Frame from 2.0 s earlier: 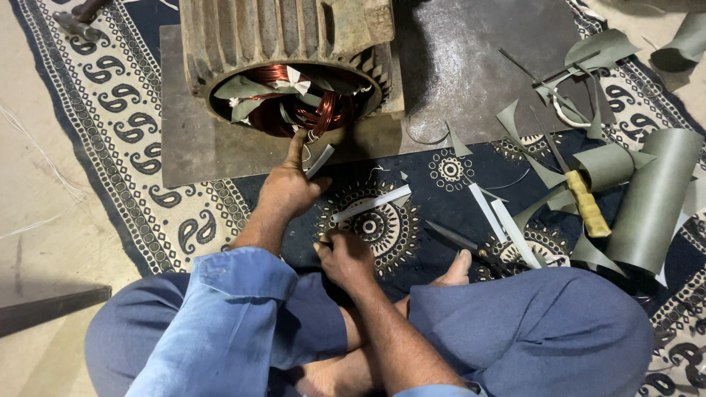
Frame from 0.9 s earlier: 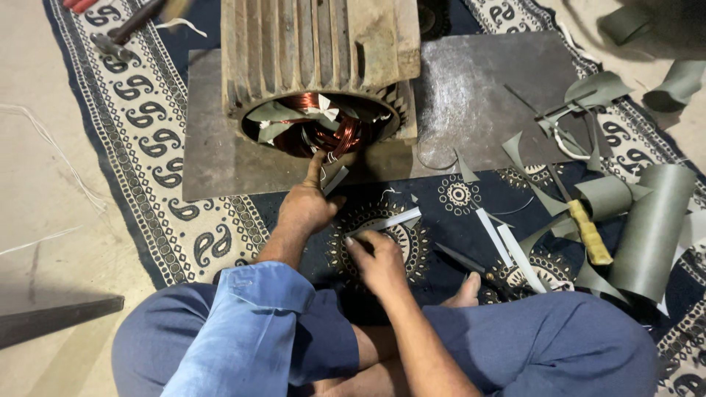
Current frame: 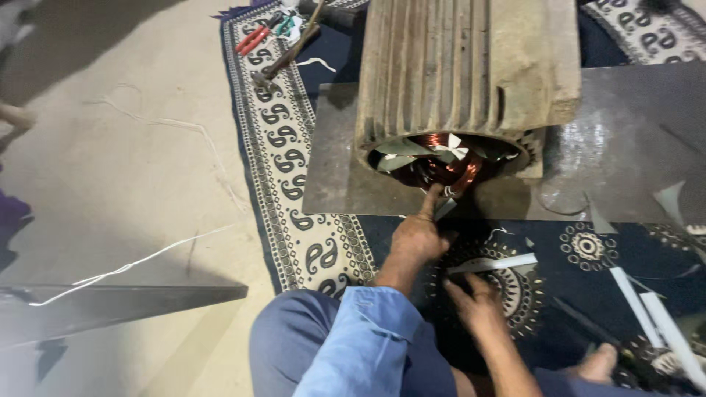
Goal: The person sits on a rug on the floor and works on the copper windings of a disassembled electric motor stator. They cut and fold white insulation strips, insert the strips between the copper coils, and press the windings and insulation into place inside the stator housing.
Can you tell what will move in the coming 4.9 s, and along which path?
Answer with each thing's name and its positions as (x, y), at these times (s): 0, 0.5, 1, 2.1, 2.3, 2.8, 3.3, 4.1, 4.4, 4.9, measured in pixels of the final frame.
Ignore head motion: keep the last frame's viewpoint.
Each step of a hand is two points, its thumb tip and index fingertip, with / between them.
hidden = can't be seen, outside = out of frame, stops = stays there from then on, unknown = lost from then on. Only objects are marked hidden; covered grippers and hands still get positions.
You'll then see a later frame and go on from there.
copper wire coil loop tied with white string: (462, 182) (461, 182) (457, 182) (456, 173) (456, 176) (454, 177) (450, 179) (449, 183) stops
left hand: (458, 238)/(432, 176) (448, 242)/(436, 179) (451, 236)/(431, 175) (445, 232)/(426, 164) (450, 232)/(429, 165) (451, 230)/(425, 170) (448, 235)/(426, 179) (447, 223)/(418, 185) (439, 236)/(422, 183) (443, 243)/(416, 188)
right hand: (442, 275)/(453, 264) (421, 280)/(435, 277) (415, 280)/(422, 268) (408, 276)/(417, 274) (408, 275)/(418, 271) (415, 282)/(426, 280) (417, 287)/(426, 284) stops

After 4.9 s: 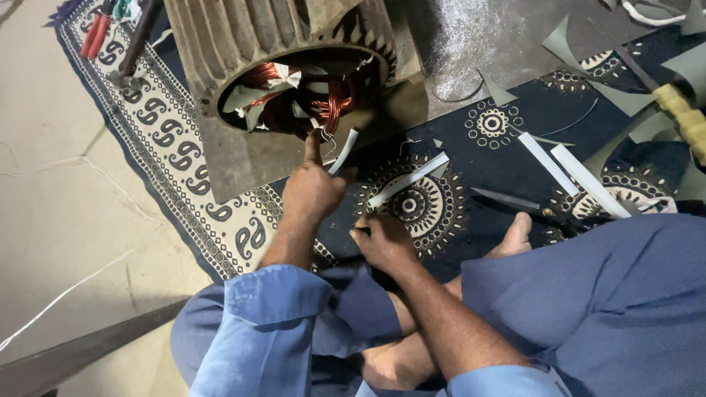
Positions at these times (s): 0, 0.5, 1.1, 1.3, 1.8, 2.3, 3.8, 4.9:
copper wire coil loop tied with white string: (333, 112) (332, 112) (331, 110) (333, 112) (337, 115) (336, 112) (314, 124) (307, 131)
left hand: (353, 174)/(306, 130) (352, 175)/(304, 124) (348, 179)/(303, 125) (353, 176)/(305, 124) (360, 178)/(312, 134) (354, 173)/(308, 127) (305, 106)/(291, 105) (300, 114)/(291, 115)
right hand: (344, 228)/(356, 222) (347, 228)/(357, 222) (348, 229)/(359, 223) (349, 229)/(360, 224) (350, 227)/(361, 222) (350, 229)/(361, 224) (304, 139)/(310, 143) (304, 143)/(310, 149)

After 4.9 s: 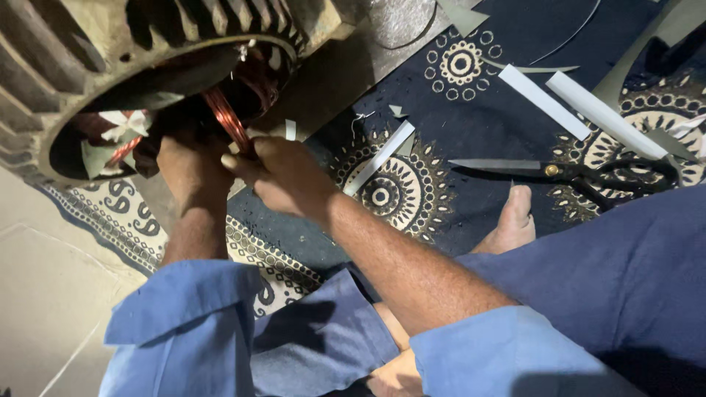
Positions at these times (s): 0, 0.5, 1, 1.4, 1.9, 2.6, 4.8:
copper wire coil loop tied with white string: (233, 128) (244, 130) (242, 143) stops
long folded white insulation strip: (379, 158) (379, 158) (379, 158) (379, 158) (379, 158) (354, 141) hidden
left hand: (212, 113)/(204, 115) (214, 111)/(203, 114) (215, 98)/(200, 101) (219, 101)/(203, 104) (210, 107)/(196, 111) (346, 192)/(340, 191) (288, 198)/(294, 198)
right hand: (222, 159)/(237, 158) (237, 167)/(246, 177) (227, 189)/(230, 180) (230, 179)/(237, 181) (259, 220)/(271, 201) (281, 300)/(289, 282) unknown

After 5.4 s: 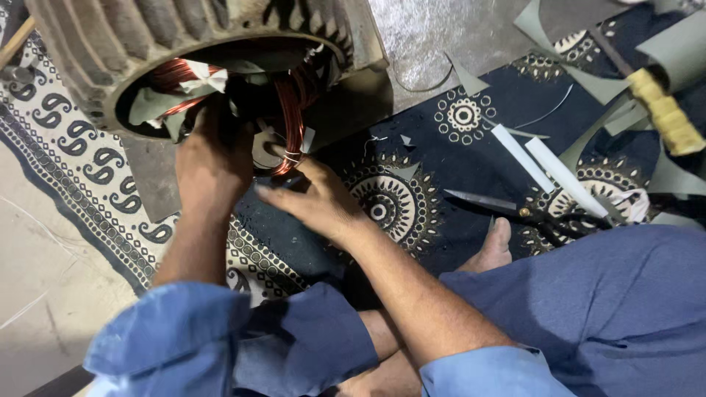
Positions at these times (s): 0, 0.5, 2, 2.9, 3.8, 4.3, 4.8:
copper wire coil loop tied with white string: (293, 135) (281, 135) (271, 131) (271, 132) (272, 130) (271, 131) (270, 124)
left hand: (247, 118)/(226, 103) (249, 106)/(233, 93) (254, 98)/(235, 105) (264, 94)/(233, 89) (250, 93)/(235, 90) (250, 116)/(238, 107) (245, 89)/(232, 97)
right hand: (258, 192)/(267, 149) (255, 167)/(271, 205) (258, 166)/(258, 191) (256, 166)/(245, 170) (257, 162)/(248, 173) (262, 166)/(248, 176) (263, 162)/(255, 171)

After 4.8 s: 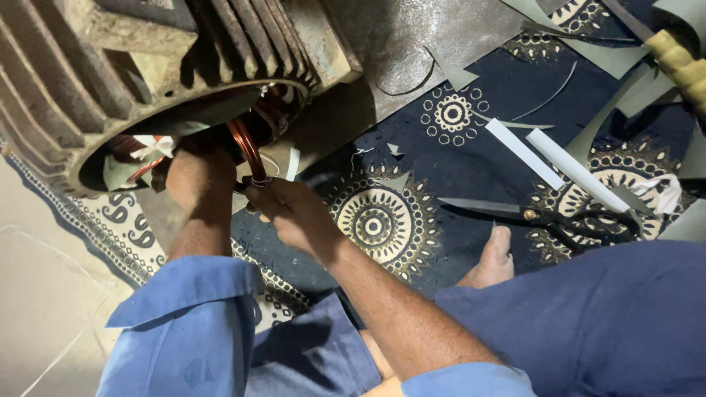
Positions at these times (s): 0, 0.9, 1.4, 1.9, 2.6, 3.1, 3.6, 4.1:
left hand: (221, 122)/(212, 129) (218, 146)/(216, 140) (219, 145)/(207, 138) (234, 168)/(215, 155) (220, 143)/(210, 135) (224, 148)/(212, 140) (220, 148)/(212, 138) (224, 153)/(216, 144)
right hand: (248, 193)/(245, 199) (257, 177)/(268, 184) (255, 178)/(261, 184) (255, 182)/(257, 177) (257, 181)/(261, 182) (255, 185)/(261, 190) (255, 184)/(263, 190) (253, 187)/(256, 190)

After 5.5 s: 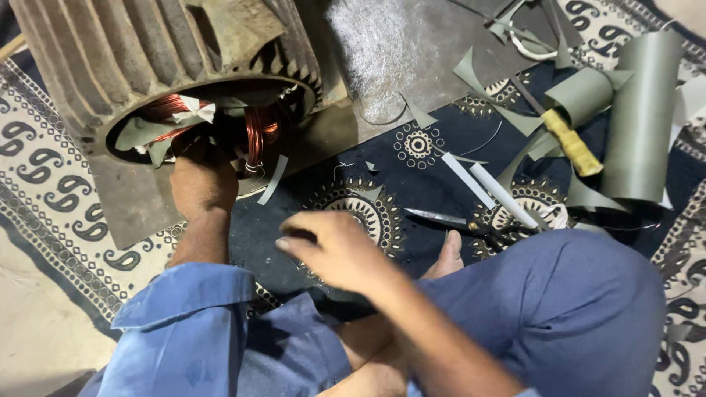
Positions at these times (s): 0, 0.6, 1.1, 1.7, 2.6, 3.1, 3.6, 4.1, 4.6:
copper wire coil loop tied with white string: (255, 143) (269, 142) (269, 139) (259, 139) (258, 142) (256, 147) stops
left hand: (218, 142)/(212, 145) (238, 155)/(220, 153) (232, 145)/(208, 135) (226, 140)/(207, 132) (219, 144)/(213, 143) (219, 157)/(207, 148) (218, 153)/(209, 144) (220, 160)/(206, 150) (222, 169)/(206, 156)
right hand: (280, 242)/(284, 226) (440, 158)/(440, 134) (385, 215)/(380, 188) (369, 227)/(361, 195) (368, 237)/(356, 203) (370, 242)/(355, 208) (370, 252)/(357, 215) (370, 249)/(359, 215) (368, 247)/(353, 211)

